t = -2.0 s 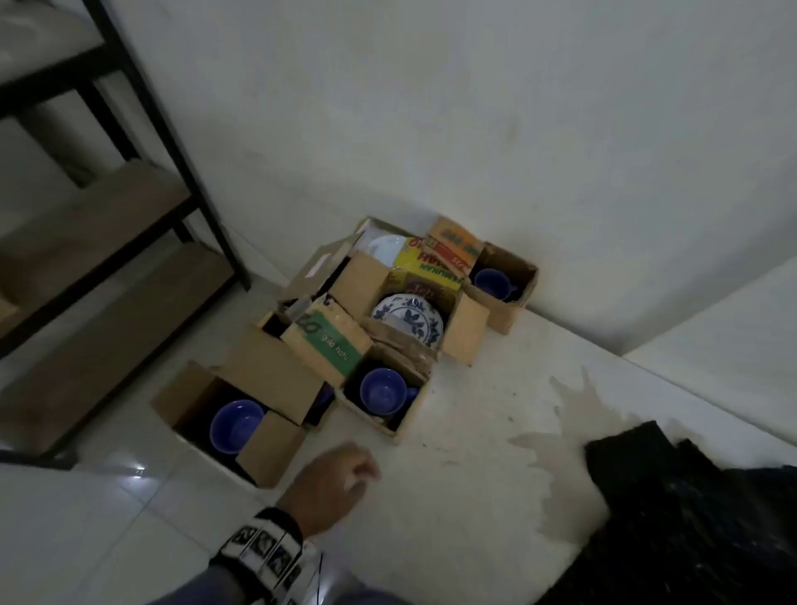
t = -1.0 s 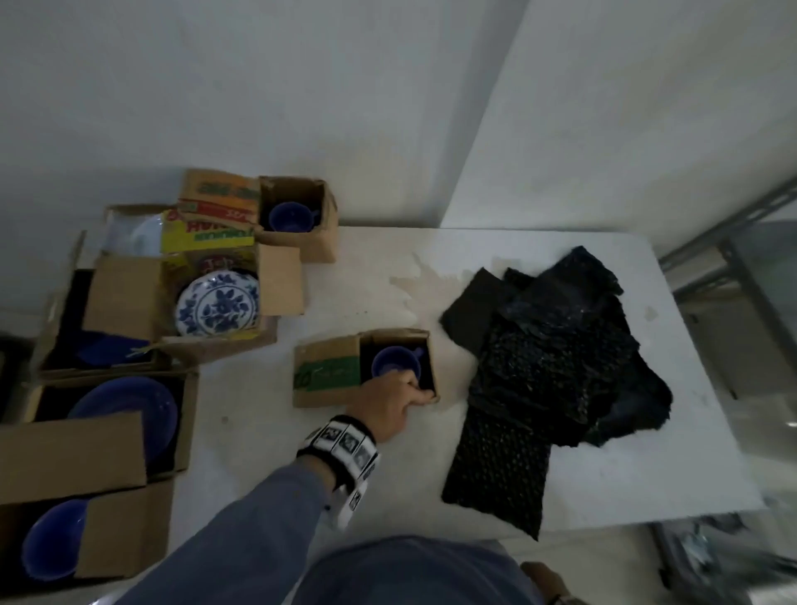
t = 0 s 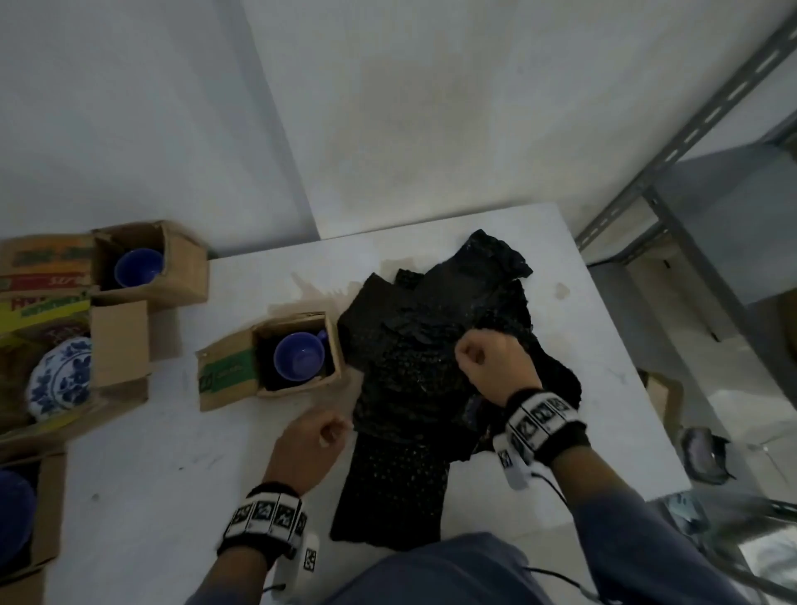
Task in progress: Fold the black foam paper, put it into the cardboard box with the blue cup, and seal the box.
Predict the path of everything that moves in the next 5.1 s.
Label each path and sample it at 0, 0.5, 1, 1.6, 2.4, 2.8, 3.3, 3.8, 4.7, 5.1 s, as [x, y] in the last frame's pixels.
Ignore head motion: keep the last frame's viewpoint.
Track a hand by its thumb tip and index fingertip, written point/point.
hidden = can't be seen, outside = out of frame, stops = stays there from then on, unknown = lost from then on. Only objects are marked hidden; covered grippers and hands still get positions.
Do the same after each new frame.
small cardboard box with green-taped flap and blue cup: [293, 357] [293, 357] [293, 357] [293, 357] [293, 357] [293, 357] [293, 357] [293, 357] [281, 355] [277, 364]
black foam paper sheet: hidden [423, 340] [440, 295] [364, 386] [267, 389] [274, 380] [287, 381] [290, 390] [329, 271] [340, 320]
pile of black foam and bubble sheets: [442, 362] [442, 362] [472, 369] [455, 359] stops
left hand: [346, 430]/[348, 435] [398, 398]/[400, 377] [416, 331]/[430, 344] [355, 441]/[360, 409] [193, 406]/[200, 405] [238, 397]/[242, 389] [243, 373]/[239, 356] [249, 372]/[247, 355] [239, 340]/[246, 318] [250, 373]/[251, 342]
right hand: [461, 353]/[461, 358] [464, 325]/[454, 317] [470, 298]/[458, 283] [374, 408]/[352, 351] [355, 340]/[354, 333] [318, 362]/[331, 339] [336, 372]/[355, 349] [341, 358]/[346, 350] [376, 298]/[382, 309] [367, 314]/[359, 312]

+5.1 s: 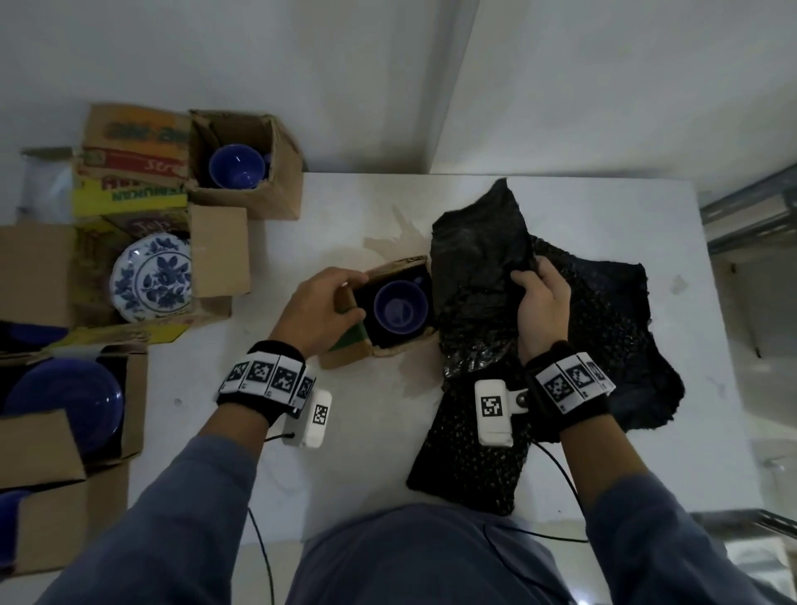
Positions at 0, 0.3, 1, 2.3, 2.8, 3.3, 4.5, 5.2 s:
small cardboard box with green-taped flap and blue cup: [394, 309] [384, 325] [363, 389] [394, 411] [409, 425] [474, 379] [470, 367] [471, 362]
black foam paper sheet: [479, 277] [462, 278] [403, 316] [389, 335] [391, 357] [412, 356] [404, 353] [403, 357]
left hand: [361, 313]/[365, 280] [369, 330]/[367, 300] [334, 319]/[331, 320] [387, 356]/[374, 310] [361, 338]/[377, 328] [376, 389]/[398, 358] [383, 375]/[392, 344] [376, 380]/[388, 327]
right hand: [512, 278]/[508, 274] [493, 265]/[485, 251] [460, 331]/[463, 304] [399, 354]/[412, 332] [416, 365]/[417, 353] [426, 381]/[424, 364] [406, 364]/[408, 359] [399, 365]/[413, 375]

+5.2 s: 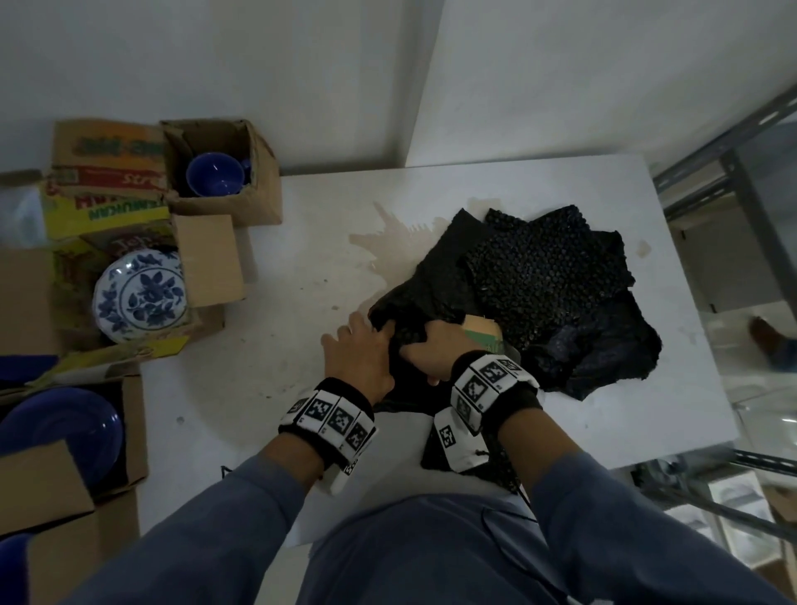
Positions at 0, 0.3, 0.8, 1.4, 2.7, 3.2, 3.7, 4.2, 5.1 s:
small cardboard box with green-taped flap and blue cup: [473, 337] [474, 333] [475, 332] [472, 333] [474, 337] [431, 339] stops
black foam paper sheet: [406, 343] [405, 345] [405, 338] [403, 342] [412, 346] [413, 356] [408, 357] [405, 358] [423, 363]
left hand: [381, 370]/[387, 317] [381, 368]/[384, 332] [381, 365]/[379, 336] [384, 367]/[379, 343] [394, 361]/[411, 315] [388, 369]/[399, 325] [381, 369]/[386, 333] [388, 369]/[386, 336] [415, 368]/[434, 336]
right hand: [404, 350]/[418, 359] [405, 351]/[420, 357] [401, 352]/[418, 358] [396, 354]/[416, 361] [407, 363]/[417, 338] [409, 360]/[424, 359] [402, 360]/[424, 355] [415, 353]/[429, 355] [445, 360]/[446, 363]

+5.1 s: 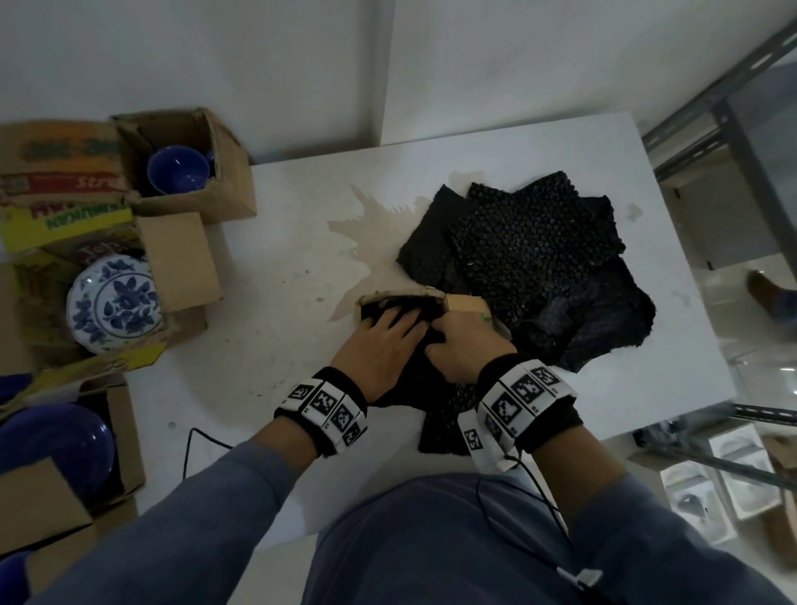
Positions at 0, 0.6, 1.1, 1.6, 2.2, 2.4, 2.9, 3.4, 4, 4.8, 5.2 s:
small cardboard box with green-taped flap and blue cup: [413, 324] [415, 324] [411, 322] [416, 320] [409, 323] [408, 321] [412, 321] [392, 314] [370, 361] stops
black foam paper sheet: [411, 349] [405, 347] [401, 347] [404, 350] [392, 348] [394, 346] [398, 340] [415, 331] [395, 334] [394, 336] [392, 328]
left hand: [405, 355]/[422, 320] [383, 359]/[389, 319] [381, 363]/[386, 319] [383, 361]/[386, 319] [387, 360]/[368, 317] [394, 359]/[364, 326] [381, 362]/[387, 347] [397, 371]/[395, 325] [375, 377]/[377, 372] [378, 372]/[380, 340] [371, 376]/[376, 342]
right hand: [432, 345]/[434, 348] [413, 351]/[429, 345] [396, 342]/[405, 329] [399, 345]/[395, 319] [394, 341]/[415, 340] [388, 342]/[412, 343] [405, 352]/[401, 318] [404, 381]/[412, 344] [405, 393]/[393, 360] [404, 385]/[402, 352] [392, 377]/[396, 343]

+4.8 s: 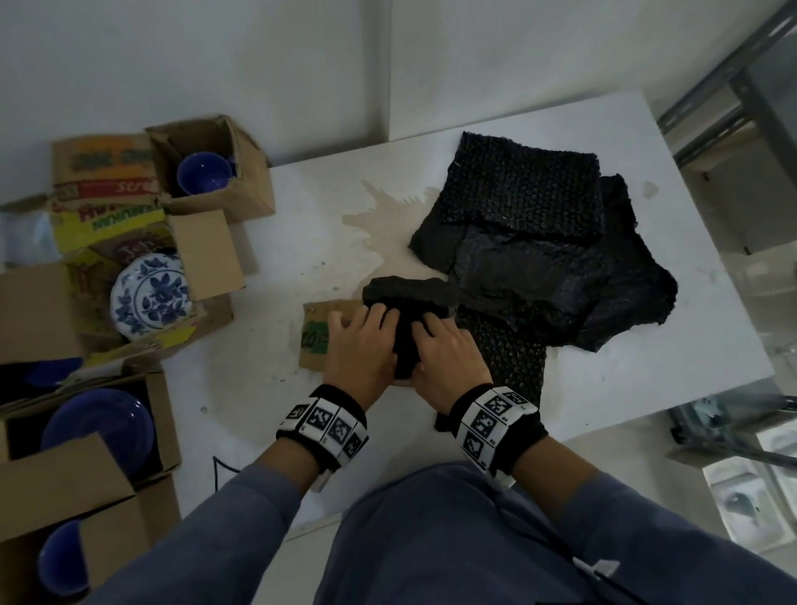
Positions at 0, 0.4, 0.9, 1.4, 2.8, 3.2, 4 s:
small cardboard box with green-taped flap and blue cup: [380, 342] [381, 342] [384, 340] [385, 340] [396, 336] stops
right hand: [417, 362]/[415, 333] [405, 355]/[409, 324] [411, 347]/[421, 333] [403, 358]/[409, 338] [406, 347]/[407, 336] stops

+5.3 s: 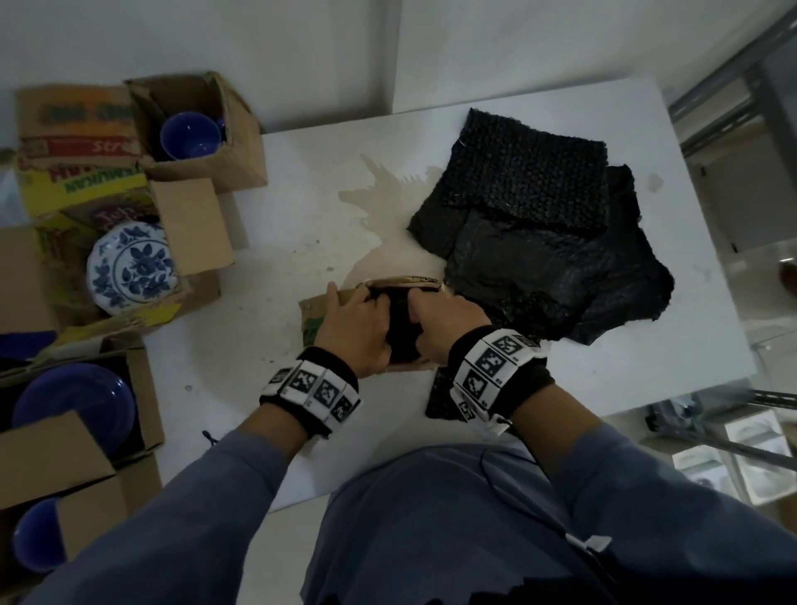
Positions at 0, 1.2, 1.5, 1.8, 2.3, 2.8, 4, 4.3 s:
left hand: [386, 339]/[385, 300] [394, 345]/[385, 308] [399, 347]/[384, 307] [394, 344]/[384, 299] [387, 350]/[382, 301] [398, 351]/[383, 293] [408, 350]/[382, 303] [419, 346]/[384, 301]
right hand: [418, 334]/[415, 310] [417, 327]/[409, 304] [411, 339]/[403, 329] [425, 362]/[409, 361] [425, 373]/[432, 373] [411, 394]/[430, 377] [420, 388]/[440, 371] [423, 381]/[440, 365]

